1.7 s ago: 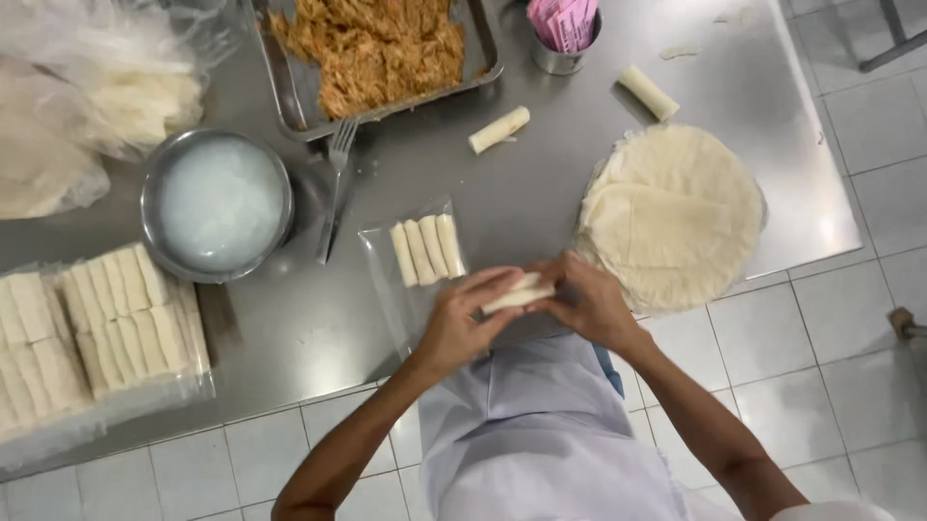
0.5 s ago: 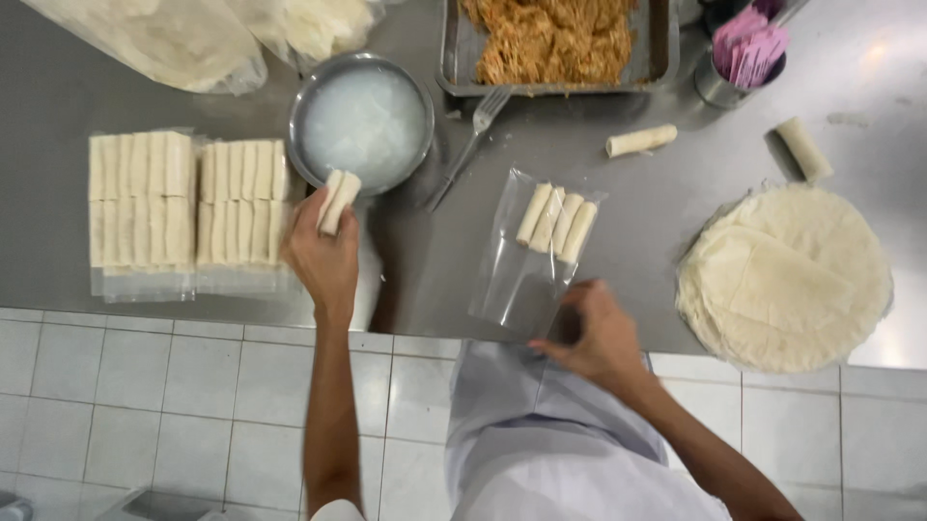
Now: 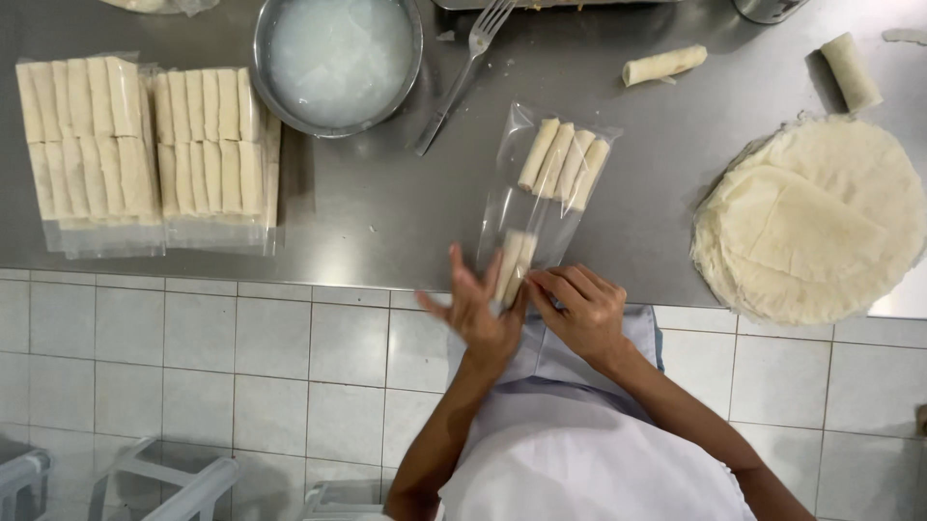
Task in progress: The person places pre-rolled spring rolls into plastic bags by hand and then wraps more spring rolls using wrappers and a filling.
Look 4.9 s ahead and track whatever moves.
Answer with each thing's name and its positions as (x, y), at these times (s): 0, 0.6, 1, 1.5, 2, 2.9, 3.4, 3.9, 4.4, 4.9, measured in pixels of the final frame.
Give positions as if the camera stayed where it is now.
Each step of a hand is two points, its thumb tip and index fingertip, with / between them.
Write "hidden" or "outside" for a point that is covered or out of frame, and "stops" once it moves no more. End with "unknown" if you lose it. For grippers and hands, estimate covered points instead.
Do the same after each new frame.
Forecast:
pair of spring rolls: (513, 266) (494, 202) (521, 245) (513, 216) (510, 162) (510, 162) (510, 162) (510, 162) (415, 298) (152, 138)
clear plastic bag of spring rolls: (543, 203) (539, 188) (546, 209) (542, 213) (546, 210) (543, 198) (542, 200) (550, 196) (424, 267) (195, 172)
left hand: (521, 286)/(479, 266) (460, 270)/(450, 243) (507, 300)/(512, 297) (506, 298)/(514, 297) (499, 299)/(509, 298) (575, 247)/(579, 217) (568, 239)/(570, 209) (567, 298)/(587, 258) (371, 240)/(395, 227) (225, 243)/(203, 191)
right hand: (535, 284)/(534, 287) (498, 342)/(474, 294) (527, 293)/(534, 249) (508, 275)/(522, 264) (526, 263)/(529, 233) (578, 286)/(584, 290) (583, 283)/(588, 294) (583, 281)/(590, 288) (564, 325)/(575, 291) (531, 312)/(527, 302)

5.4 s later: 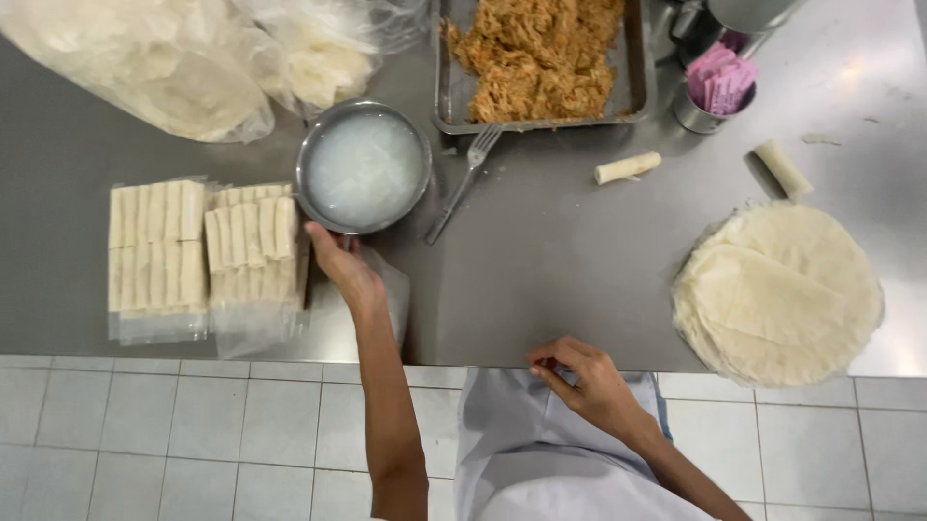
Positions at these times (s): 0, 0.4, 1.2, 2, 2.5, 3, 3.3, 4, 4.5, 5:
spring roll: (784, 169) (784, 169) (784, 169) (784, 155) (717, 163) stops
single spring roll wrapper: (771, 301) (771, 301) (771, 301) (771, 301) (782, 307) (773, 300) (807, 264) (574, 283) (560, 258) (566, 261)
left hand: (317, 240)/(327, 221) (306, 222)/(328, 201) (523, 327)/(530, 316) (540, 319)/(542, 306) (803, 342)/(802, 337) (794, 291)/(791, 284) (820, 258)/(801, 241) (531, 263)/(521, 249) (528, 291)/(523, 283) (511, 267)/(499, 266)
right hand: (539, 381)/(533, 374) (553, 361)/(548, 358) (806, 259)/(805, 257) (788, 186)/(803, 152) outside (920, 343)/(914, 338) (822, 321)/(917, 281) (634, 261)/(639, 247) (626, 262)/(616, 256) (576, 223)/(587, 214)

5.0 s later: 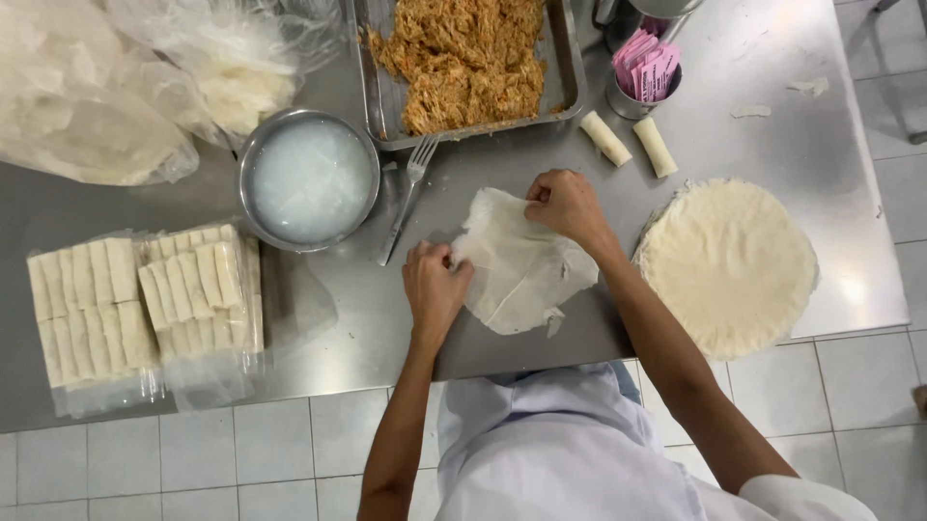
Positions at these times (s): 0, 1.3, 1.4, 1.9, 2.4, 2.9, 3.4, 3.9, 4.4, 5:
single spring roll wrapper: (521, 260) (506, 243) (506, 243) (506, 243) (506, 243) (513, 244) (505, 219) (503, 216) (511, 214) (496, 212)
metal fork: (407, 200) (473, 108) (456, 93) (450, 130) (468, 290) (430, 177) (424, 185) stops
portion of orange filling: hidden hidden (515, 100) (509, 124) (519, 286) (510, 288) hidden hidden hidden hidden
left hand: (468, 275)/(456, 276) (475, 110)/(486, 115) (468, 110)/(478, 112) (457, 156)/(470, 150) (460, 313)/(474, 305) (454, 224)/(448, 203) (500, 298)/(507, 281) (508, 286)/(497, 260) (490, 279)/(501, 265) (505, 276)/(515, 250)
right hand: (526, 222)/(536, 211) (525, 316)/(527, 310) (525, 318)/(527, 310) (540, 312)/(552, 280) (512, 315)/(585, 251) (528, 314)/(530, 309) (514, 282)/(502, 269) (506, 265)/(510, 256) (520, 267)/(512, 257) (522, 249)/(516, 238)

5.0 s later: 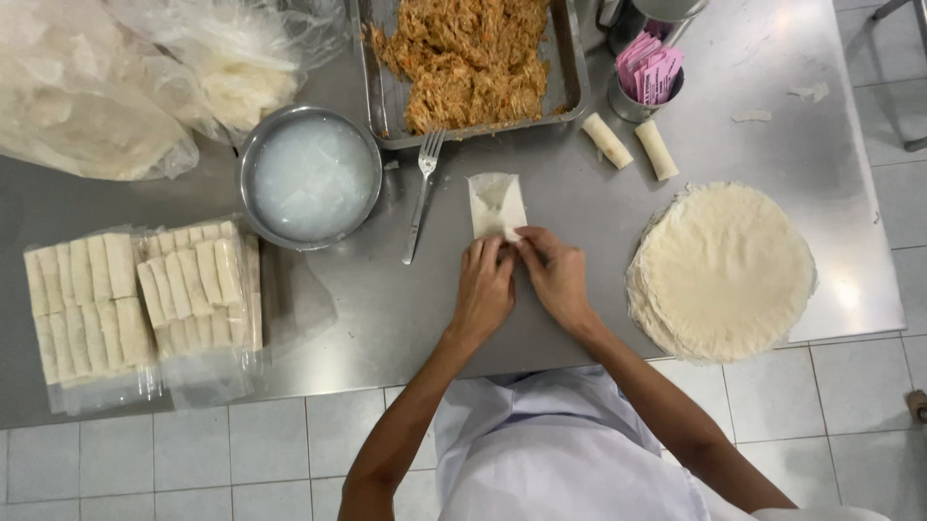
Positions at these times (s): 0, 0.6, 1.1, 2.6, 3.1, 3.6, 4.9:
single spring roll wrapper: (498, 214) (501, 283) (498, 259) (510, 309) (506, 302) (509, 298) (500, 289)
left hand: (507, 278)/(517, 252) (409, 235)/(425, 200) (445, 215)/(466, 185) (503, 294)/(528, 264) (486, 289)/(503, 252) (490, 340)/(492, 325) (494, 311)/(497, 296)
right hand: (524, 252)/(519, 240) (523, 321)/(515, 316) (518, 281)/(511, 278) (523, 349)/(518, 345) (521, 352)/(516, 344) (522, 365)/(534, 329) (517, 306)/(521, 297)

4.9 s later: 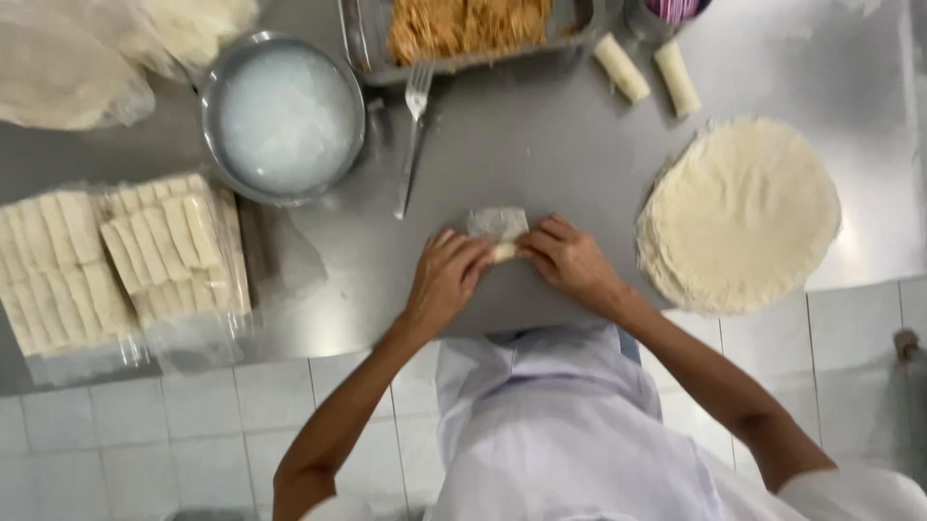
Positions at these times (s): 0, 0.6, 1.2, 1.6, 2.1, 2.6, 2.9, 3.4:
single spring roll wrapper: (500, 242) (492, 215) (489, 220) (579, 95) (638, 78) stops
stack of round wrappers: (739, 214) (739, 214) (739, 214) (739, 214) (739, 214) (739, 214) (740, 210) (789, 224)
left hand: (493, 265)/(496, 249) (488, 237)/(487, 235) (488, 228)/(481, 221) (591, 118)/(569, 96) (708, 217)/(691, 205) (804, 288)/(789, 262) (766, 289)/(764, 279) (772, 200)/(757, 142)
right hand: (517, 259)/(522, 249) (506, 230)/(507, 222) (481, 287)/(500, 214) (655, 103)/(672, 61) (835, 221)/(841, 210) (857, 275)/(855, 265) (804, 195)/(847, 201) (840, 273)/(863, 261)

